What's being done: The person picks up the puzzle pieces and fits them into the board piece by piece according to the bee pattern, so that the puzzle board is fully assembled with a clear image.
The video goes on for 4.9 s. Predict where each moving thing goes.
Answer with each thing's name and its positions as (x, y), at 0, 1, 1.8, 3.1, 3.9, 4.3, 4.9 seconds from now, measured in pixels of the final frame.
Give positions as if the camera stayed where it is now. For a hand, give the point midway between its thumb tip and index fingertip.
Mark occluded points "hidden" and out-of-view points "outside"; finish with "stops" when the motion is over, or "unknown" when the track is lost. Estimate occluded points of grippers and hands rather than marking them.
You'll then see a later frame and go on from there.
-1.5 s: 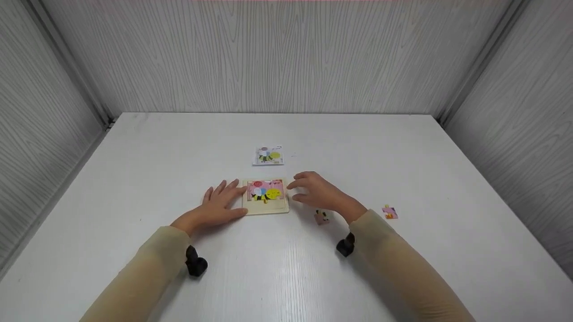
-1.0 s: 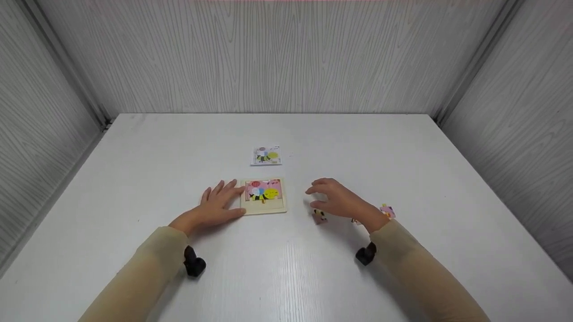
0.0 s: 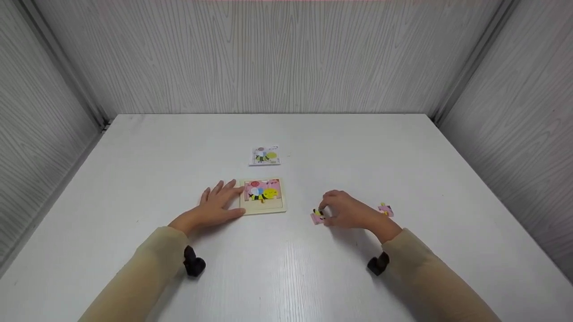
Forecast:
pink puzzle piece with bee tail: (318, 216) (304, 210) (284, 205) (255, 204) stops
right hand: (318, 214) (305, 208) (285, 204) (255, 201) (250, 200) (248, 199) (248, 204)

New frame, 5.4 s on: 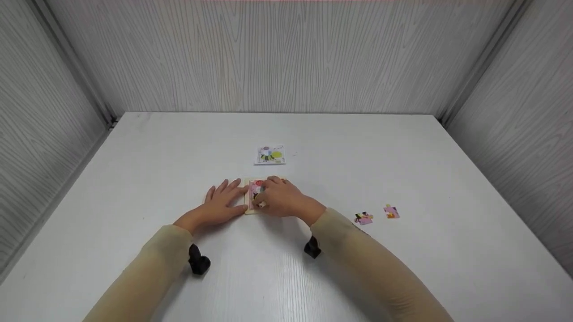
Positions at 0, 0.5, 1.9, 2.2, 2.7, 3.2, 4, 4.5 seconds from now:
right hand: (253, 204) (251, 206) (279, 200) (293, 199) (319, 198) (344, 202) (359, 214) (357, 211)

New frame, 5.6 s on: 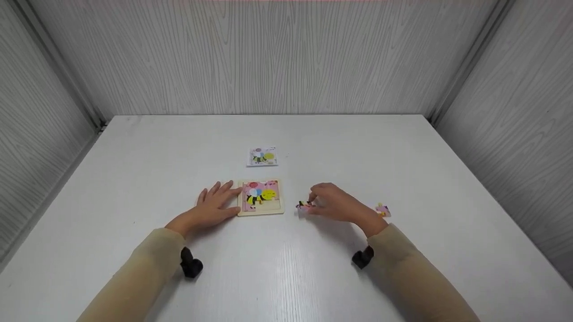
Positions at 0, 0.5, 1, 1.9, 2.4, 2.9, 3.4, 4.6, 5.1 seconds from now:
pink puzzle piece with bee legs: (305, 206) (287, 205) (271, 207) (262, 206) stops
right hand: (306, 204) (286, 203) (272, 203) (260, 201) (261, 201) (256, 201) stops

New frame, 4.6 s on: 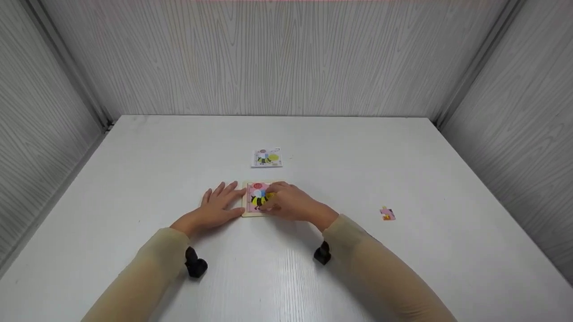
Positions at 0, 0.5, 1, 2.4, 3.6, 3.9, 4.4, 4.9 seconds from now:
right hand: (259, 207) (259, 205) (262, 208) (317, 196) (382, 202) (386, 207) (387, 212) (380, 208)

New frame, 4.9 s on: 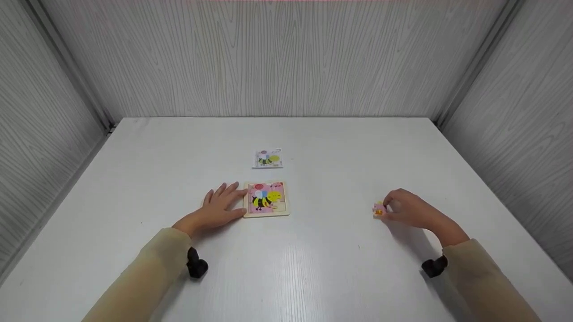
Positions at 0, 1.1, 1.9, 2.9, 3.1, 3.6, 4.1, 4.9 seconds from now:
pink puzzle piece with orange patch: (380, 209) (340, 204) (311, 203) (282, 207) stops
right hand: (381, 208) (340, 203) (311, 201) (283, 203) (280, 204) (279, 204) (277, 202) (278, 209)

